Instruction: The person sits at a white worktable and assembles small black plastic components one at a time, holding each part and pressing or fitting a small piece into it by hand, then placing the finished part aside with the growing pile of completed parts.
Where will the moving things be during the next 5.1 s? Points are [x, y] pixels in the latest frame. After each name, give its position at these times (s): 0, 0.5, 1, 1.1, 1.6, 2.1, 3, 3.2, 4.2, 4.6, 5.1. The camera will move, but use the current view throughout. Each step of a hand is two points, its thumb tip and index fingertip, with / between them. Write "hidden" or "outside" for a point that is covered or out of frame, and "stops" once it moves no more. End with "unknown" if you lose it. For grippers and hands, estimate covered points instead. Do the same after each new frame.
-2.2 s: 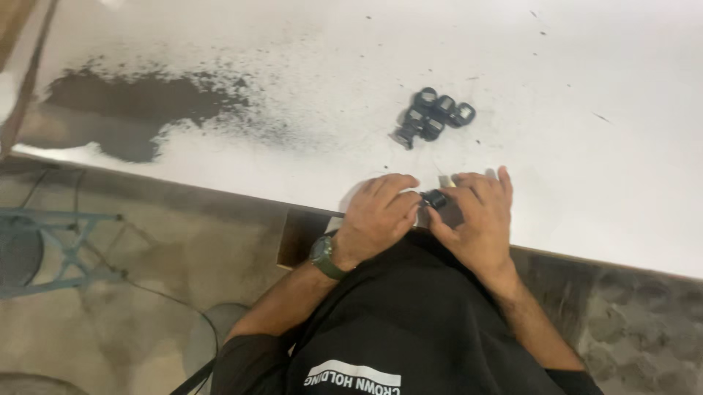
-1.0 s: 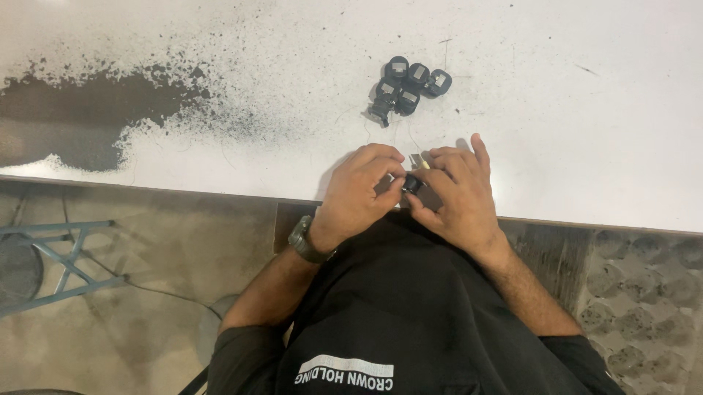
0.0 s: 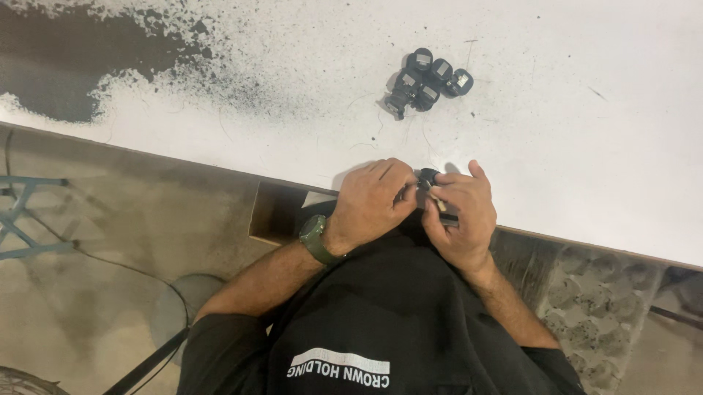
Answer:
small knife with pale taped handle: [438, 202] [438, 198] [500, 172] [485, 172] [472, 166] [462, 166] [448, 156] [446, 158] [451, 149] [439, 152] [411, 165]
black plastic coil bobbin: [428, 179] [431, 174] [506, 83] stops
black plastic coil bobbin: [394, 106] [394, 106] [394, 106] [397, 101] [369, 147] [414, 172] [429, 167] [428, 169] [421, 152] [412, 153] [398, 149]
left hand: [411, 185]/[406, 182] [417, 183]/[410, 179] [372, 130]/[388, 104] [368, 126]/[401, 97] [370, 156]/[375, 121] [408, 185]/[417, 158] [420, 182]/[426, 171] [416, 179]/[422, 165] [409, 160]/[409, 153] [400, 163]/[400, 154] [385, 158]/[382, 148]
right hand: [430, 197]/[438, 191] [430, 192]/[435, 186] [498, 183]/[506, 179] [482, 184]/[483, 182] [474, 182]/[465, 179] [462, 184]/[455, 177] [429, 184]/[447, 168] [426, 185]/[443, 168] [448, 164]/[455, 153] [440, 164]/[449, 150] [406, 168]/[418, 157]

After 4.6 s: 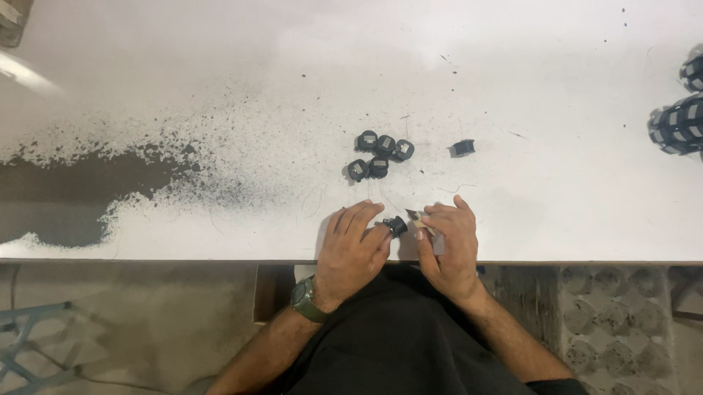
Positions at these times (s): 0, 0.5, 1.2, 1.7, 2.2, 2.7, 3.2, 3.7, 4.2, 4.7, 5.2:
small knife with pale taped handle: [418, 221] [397, 237] [393, 237] [398, 234] [399, 233] [403, 235] [411, 238] [409, 235] [401, 234] [393, 236] [388, 234]
black plastic coil bobbin: [395, 226] [380, 225] [380, 217] [386, 213] [387, 212] [392, 215] [401, 216] [400, 211] [391, 211] [381, 214] [377, 212]
left hand: [386, 237]/[385, 231] [372, 236]/[367, 228] [368, 227]/[366, 218] [380, 230]/[377, 224] [380, 222]/[376, 217] [381, 225]/[380, 220] [391, 227]/[391, 219] [391, 222]/[389, 215] [382, 222]/[380, 214] [372, 224]/[370, 216] [366, 222]/[365, 212]
right hand: [423, 231]/[426, 218] [394, 240]/[401, 229] [389, 237]/[391, 228] [395, 233]/[396, 224] [396, 231]/[397, 224] [398, 235]/[401, 226] [404, 238]/[409, 229] [402, 234]/[406, 224] [395, 235]/[398, 223] [387, 235]/[389, 225] [382, 233]/[384, 225]

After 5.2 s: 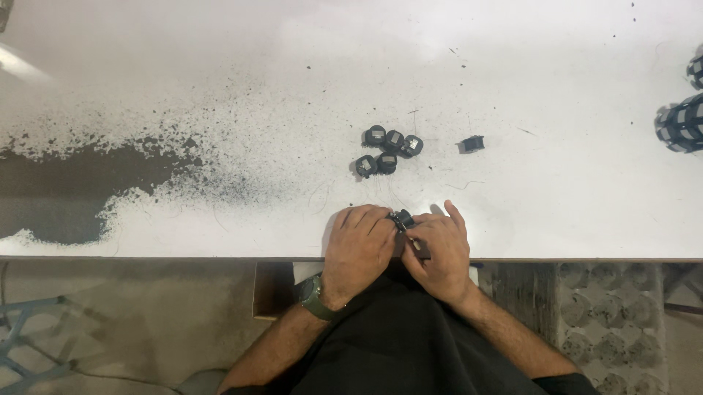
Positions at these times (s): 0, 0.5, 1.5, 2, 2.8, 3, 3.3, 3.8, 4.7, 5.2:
small knife with pale taped handle: [414, 242] [408, 239] [408, 240] [408, 235] [414, 233] [415, 230] [420, 228] [419, 226] [435, 185] [444, 189]
black plastic coil bobbin: [403, 219] [396, 216] [397, 216] [392, 218] [402, 208] [404, 206] [407, 203] [409, 201] [419, 204] [431, 208]
left hand: [393, 231]/[392, 221] [386, 231]/[383, 221] [387, 231]/[385, 219] [381, 230]/[379, 221] [389, 220]/[386, 212] [392, 218]/[390, 207] [395, 214]/[394, 205] [397, 211]/[396, 203] [400, 207]/[420, 178] [425, 207]/[429, 196]
right hand: [407, 241]/[411, 233] [400, 238]/[403, 228] [400, 238]/[403, 228] [405, 238]/[411, 231] [407, 230]/[412, 222] [407, 226]/[413, 218] [415, 225]/[419, 219] [414, 222]/[418, 219] [419, 217]/[428, 191] [430, 219]/[438, 198]

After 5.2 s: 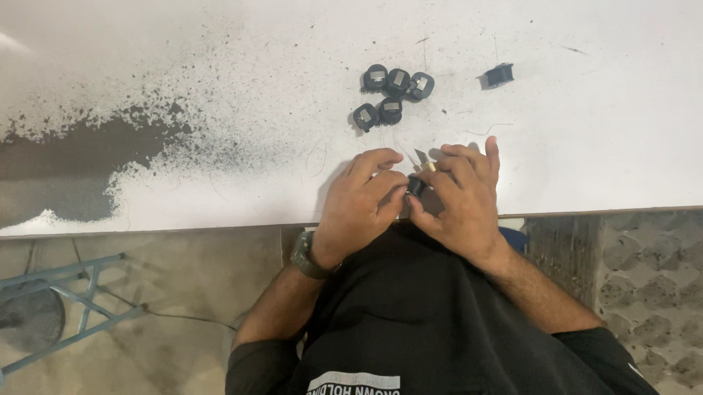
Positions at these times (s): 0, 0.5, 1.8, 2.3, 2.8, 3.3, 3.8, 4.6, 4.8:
small knife with pale taped handle: [427, 165] [436, 160] [426, 207] [426, 205] [467, 166] [433, 178] [424, 167] [431, 173] [419, 198]
black plastic coil bobbin: [414, 187] [418, 184] [429, 180] [428, 179] [474, 137] [478, 133] stops
black plastic coil bobbin: [366, 116] [366, 116] [366, 116] [366, 116] [366, 116] [379, 126] [417, 182] [418, 177] [421, 177]
left hand: [398, 192]/[401, 180] [409, 194]/[408, 189] [402, 196]/[394, 192] [401, 191]/[394, 190] [350, 149]/[334, 139] [377, 147]/[366, 123] [399, 207]/[405, 185] [387, 195]/[382, 185] [386, 195]/[383, 187]
right hand: [413, 200]/[419, 177] [421, 195]/[430, 173] [420, 201]/[422, 198] [418, 199]/[418, 195] [454, 175]/[459, 165] [439, 199]/[427, 190] [414, 205]/[413, 177] [420, 190]/[421, 180] [420, 202]/[429, 190]

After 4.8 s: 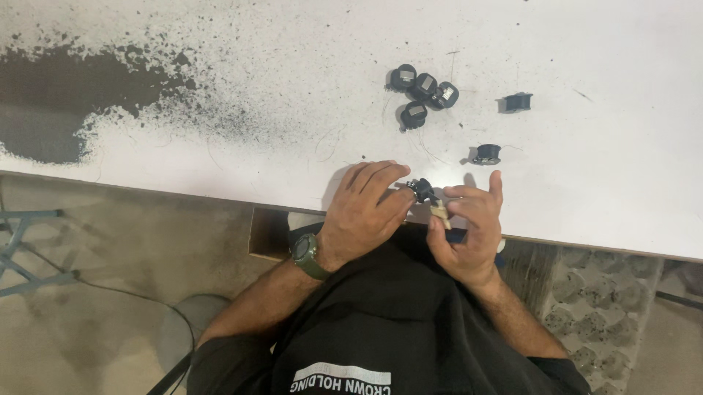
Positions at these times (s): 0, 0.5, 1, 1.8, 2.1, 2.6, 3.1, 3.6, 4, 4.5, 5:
small knife with pale taped handle: [438, 211] [431, 219] [431, 220] [426, 223] [428, 224] [427, 223] [447, 183] [434, 183] [429, 187] [434, 191] [436, 187]
black plastic coil bobbin: [422, 190] [419, 190] [420, 192] [415, 191] [416, 190] [415, 192] [415, 196] [419, 199] [413, 208] [419, 210] [420, 203]
left hand: [408, 202]/[408, 193] [406, 207]/[408, 198] [409, 203]/[410, 196] [401, 207]/[400, 199] [402, 207]/[401, 202] [397, 206]/[398, 203] [399, 206]/[402, 174] [401, 204]/[399, 195] [399, 211]/[397, 202] [403, 209]/[402, 202] [403, 212]/[401, 207]
right hand: [436, 215]/[452, 204] [425, 213]/[429, 209] [425, 215]/[429, 211] [422, 219]/[424, 218] [420, 216]/[424, 213] [423, 217]/[423, 214] [446, 204]/[441, 193] [415, 211]/[427, 193] [415, 220]/[420, 195] [416, 222]/[428, 201] [417, 217]/[429, 198]

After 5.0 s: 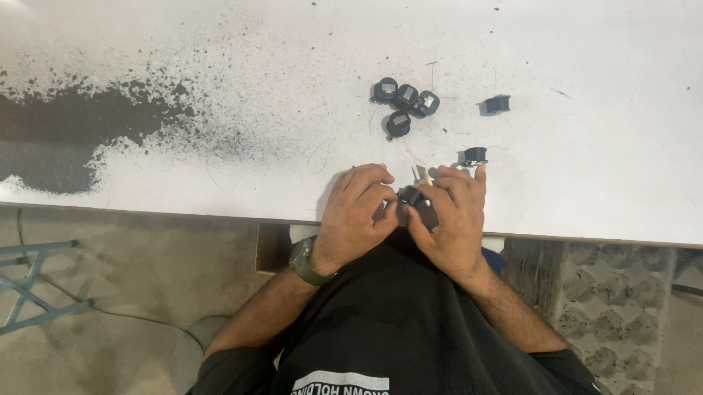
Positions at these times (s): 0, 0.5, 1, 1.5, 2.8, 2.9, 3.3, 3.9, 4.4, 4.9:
small knife with pale taped handle: [424, 178] [422, 181] [416, 185] [423, 182] [428, 201] [420, 214] [417, 215] [419, 215] [461, 155] [456, 123]
black plastic coil bobbin: [410, 195] [410, 198] [406, 204] [408, 201] [408, 194] [407, 195] [411, 192] [410, 191] [406, 180] [444, 148]
left hand: [392, 203]/[389, 197] [390, 202]/[387, 196] [394, 212]/[393, 205] [390, 202]/[388, 194] [390, 204]/[385, 196] [391, 204]/[386, 197] [395, 200]/[388, 199] [396, 199]/[389, 200] [329, 175]/[325, 174] [326, 174]/[323, 171]
right hand: [409, 209]/[418, 189] [405, 210]/[418, 192] [405, 218]/[409, 195] [405, 213]/[416, 192] [423, 212]/[430, 206] [416, 217]/[424, 208] [412, 213]/[417, 207] [413, 212]/[415, 203] [435, 190]/[443, 170] [439, 161]/[450, 136]

